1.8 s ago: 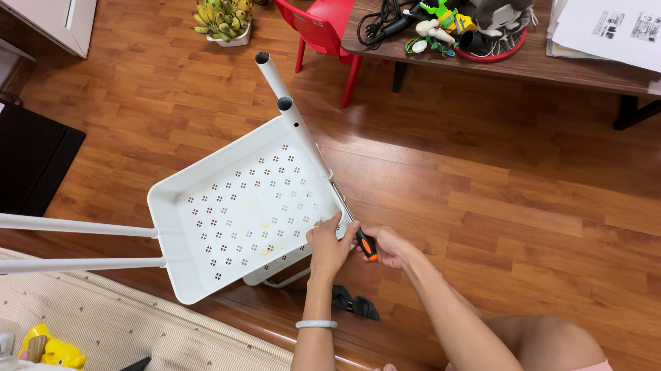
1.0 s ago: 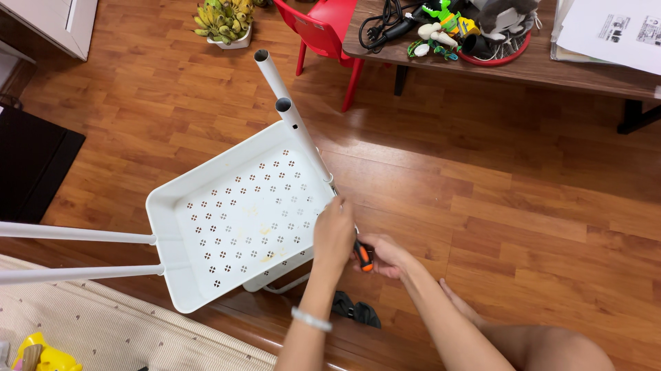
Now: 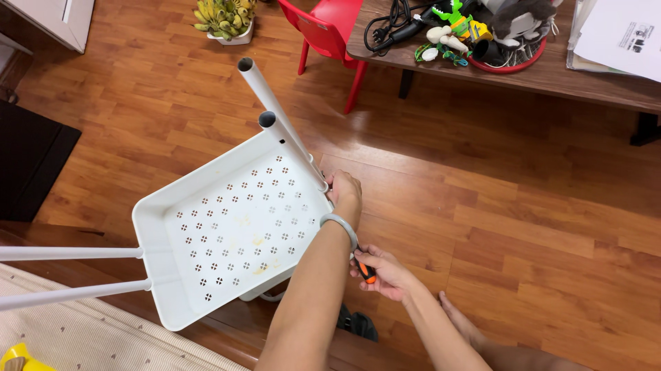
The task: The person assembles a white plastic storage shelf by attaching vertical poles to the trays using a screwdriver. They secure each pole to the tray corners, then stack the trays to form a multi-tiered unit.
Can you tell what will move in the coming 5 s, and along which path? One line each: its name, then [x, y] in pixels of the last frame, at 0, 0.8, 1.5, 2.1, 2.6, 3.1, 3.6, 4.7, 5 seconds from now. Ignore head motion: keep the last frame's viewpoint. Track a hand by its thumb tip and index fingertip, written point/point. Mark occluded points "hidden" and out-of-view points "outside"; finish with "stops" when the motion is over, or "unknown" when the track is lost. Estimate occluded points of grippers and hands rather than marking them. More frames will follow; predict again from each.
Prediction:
white plastic tiered storage cart: [236, 229] [235, 251] [235, 251] [250, 228] [270, 194] [295, 191] [291, 197] [290, 196] [287, 194]
black and orange screwdriver: [362, 265] [390, 267] [380, 290] [374, 313] [361, 322] [332, 312] [322, 310] [327, 308] [326, 300]
left hand: [327, 192]/[338, 188] [291, 277]/[295, 259] outside [209, 313]/[212, 311] [300, 282]/[305, 273] [272, 298]/[265, 285] [281, 289]/[273, 273] [286, 284]/[272, 273] [284, 282]/[270, 272]
right hand: [358, 252]/[355, 252] [385, 284]/[388, 270] [380, 308]/[381, 297] [376, 329]/[373, 317] [371, 331]/[367, 329] [340, 322]/[341, 315] [329, 316]/[332, 311] [341, 303]/[336, 306] [344, 303]/[344, 309]

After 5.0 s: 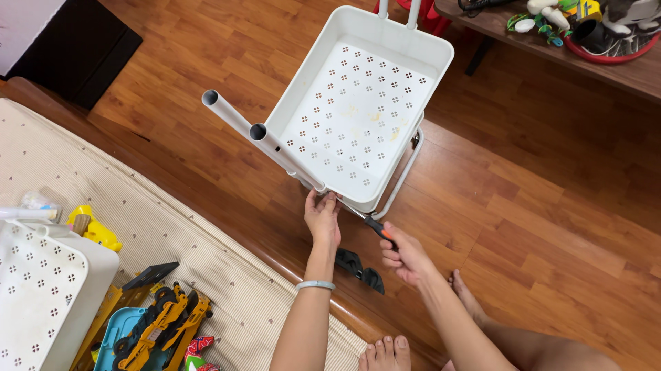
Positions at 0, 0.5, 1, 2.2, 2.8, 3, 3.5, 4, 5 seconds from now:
white plastic tiered storage cart: [357, 113] [356, 118] [354, 112] [356, 113] [354, 114] [353, 113] [352, 115] [353, 116] [342, 123]
black and orange screwdriver: [369, 221] [365, 224] [369, 220] [373, 222] [372, 226] [374, 221] [377, 216] [378, 223] [384, 241]
left hand: [332, 196]/[318, 186] [335, 196]/[319, 187] [332, 197]/[315, 187] [334, 198]/[320, 188] [335, 197]/[320, 187] [335, 198]/[321, 188] [333, 196]/[322, 190] [331, 197]/[321, 192] [202, 238]/[207, 235]
right hand: [387, 226]/[383, 233] [380, 225]/[377, 223] [381, 225]/[381, 223] [389, 227]/[392, 222] [401, 224]/[398, 227] [391, 226]/[400, 220] [402, 222]/[405, 220] [403, 227]/[405, 220] [415, 245]/[408, 238]

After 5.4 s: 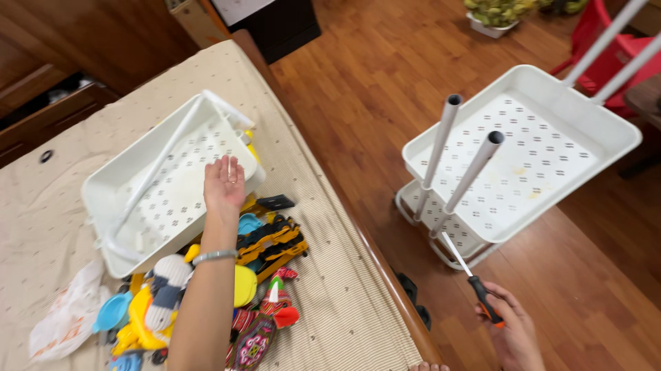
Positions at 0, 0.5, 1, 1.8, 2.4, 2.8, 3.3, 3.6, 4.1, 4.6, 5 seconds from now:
white plastic tiered storage cart: [513, 163] [513, 163] [538, 140] [539, 212] [541, 219] [559, 213] [563, 219] stops
black and orange screwdriver: [473, 279] [522, 269] [536, 182] [503, 211] [558, 240] stops
white metal pole: [630, 68] [630, 68] [630, 68] [630, 68] [630, 68] outside outside outside [530, 239] [512, 195] [513, 199]
white metal pole: [604, 41] [604, 41] [604, 41] [604, 41] [604, 41] [604, 41] [604, 41] [604, 41] [604, 41] outside outside
left hand: [217, 159]/[223, 157] [482, 210]/[447, 179] [495, 215]/[458, 192] [424, 221]/[418, 184] [431, 214]/[422, 185] [449, 219]/[444, 190] [512, 202]/[535, 201] [624, 238]/outside [533, 227]/[566, 220] [513, 198]/[535, 186] [539, 205]/[550, 179]
right hand: [492, 298]/[486, 286] [526, 279]/[514, 284] [526, 199]/[534, 202] [496, 224]/[504, 228] [622, 262]/outside outside outside outside outside outside outside

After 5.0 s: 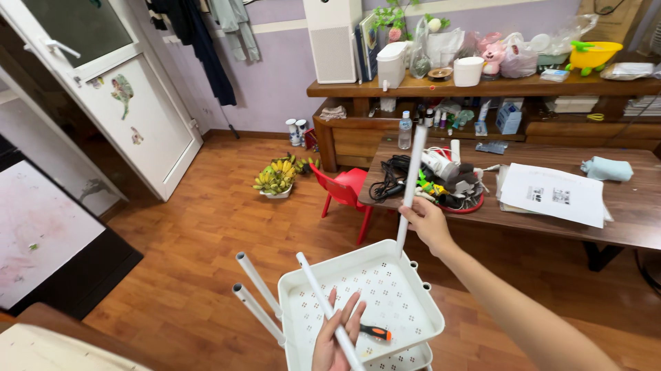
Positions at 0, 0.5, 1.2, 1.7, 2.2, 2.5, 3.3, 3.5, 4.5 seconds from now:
white plastic tiered storage cart: [359, 309] [359, 309] [359, 309] [359, 309] [359, 309] [359, 309] [367, 297] [366, 288] [358, 298]
white metal pole: [333, 314] [338, 327] outside outside [254, 364] outside [248, 363] [240, 343] outside
white metal pole: [410, 192] [350, 311] outside outside [259, 355] outside [253, 355] [246, 335] outside
white metal pole: [261, 316] [261, 316] [272, 305] [259, 275] [253, 333] [262, 365] [259, 348] [253, 329] outside
left hand: [337, 311]/[335, 290] [341, 324]/[350, 302] outside outside [251, 353]/[264, 335] [266, 363]/[270, 352] [262, 354]/[263, 341] [261, 344]/[257, 330] outside
right hand: [402, 208]/[402, 204] [352, 305]/[349, 310] [284, 332]/[290, 313] [267, 308]/[268, 300] [264, 340]/[266, 333] outside/[274, 368] [283, 274]/[285, 270] [283, 270]/[289, 269] [310, 292]/[314, 278]

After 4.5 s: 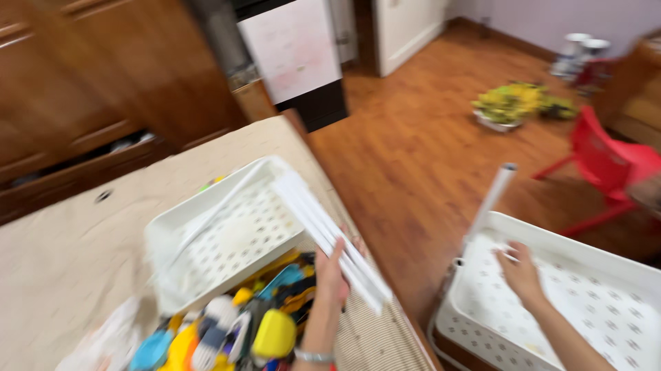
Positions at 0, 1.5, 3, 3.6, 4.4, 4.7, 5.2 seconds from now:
white plastic tiered storage cart: [553, 304] [544, 281] [512, 273] [512, 273] [541, 269] stops
black and orange screwdriver: [588, 367] [588, 367] [588, 367] [660, 294] outside outside outside
white metal pole: [327, 247] [236, 244] hidden hidden hidden hidden hidden
white metal pole: [334, 242] [238, 250] hidden hidden hidden hidden hidden
white metal pole: [340, 237] [238, 257] hidden hidden hidden hidden hidden
left hand: [342, 242]/[340, 231] [337, 197]/[335, 188] [512, 280]/[527, 265] [596, 288]/[595, 287] outside outside outside
right hand: [497, 252]/[509, 243] [486, 319]/[488, 317] outside outside/[606, 366] outside outside outside

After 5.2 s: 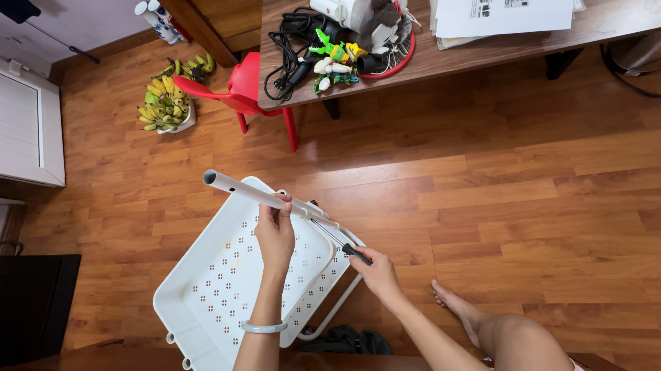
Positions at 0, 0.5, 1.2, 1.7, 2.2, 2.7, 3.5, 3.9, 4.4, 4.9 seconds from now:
right hand: [351, 257]/[352, 252] [347, 255]/[348, 262] [346, 246]/[348, 255] [348, 249]/[347, 263] [350, 250]/[348, 266] [347, 255]/[346, 265] [348, 253]/[352, 258] [348, 251]/[350, 249] [351, 254]/[353, 263] [354, 252]/[359, 264]

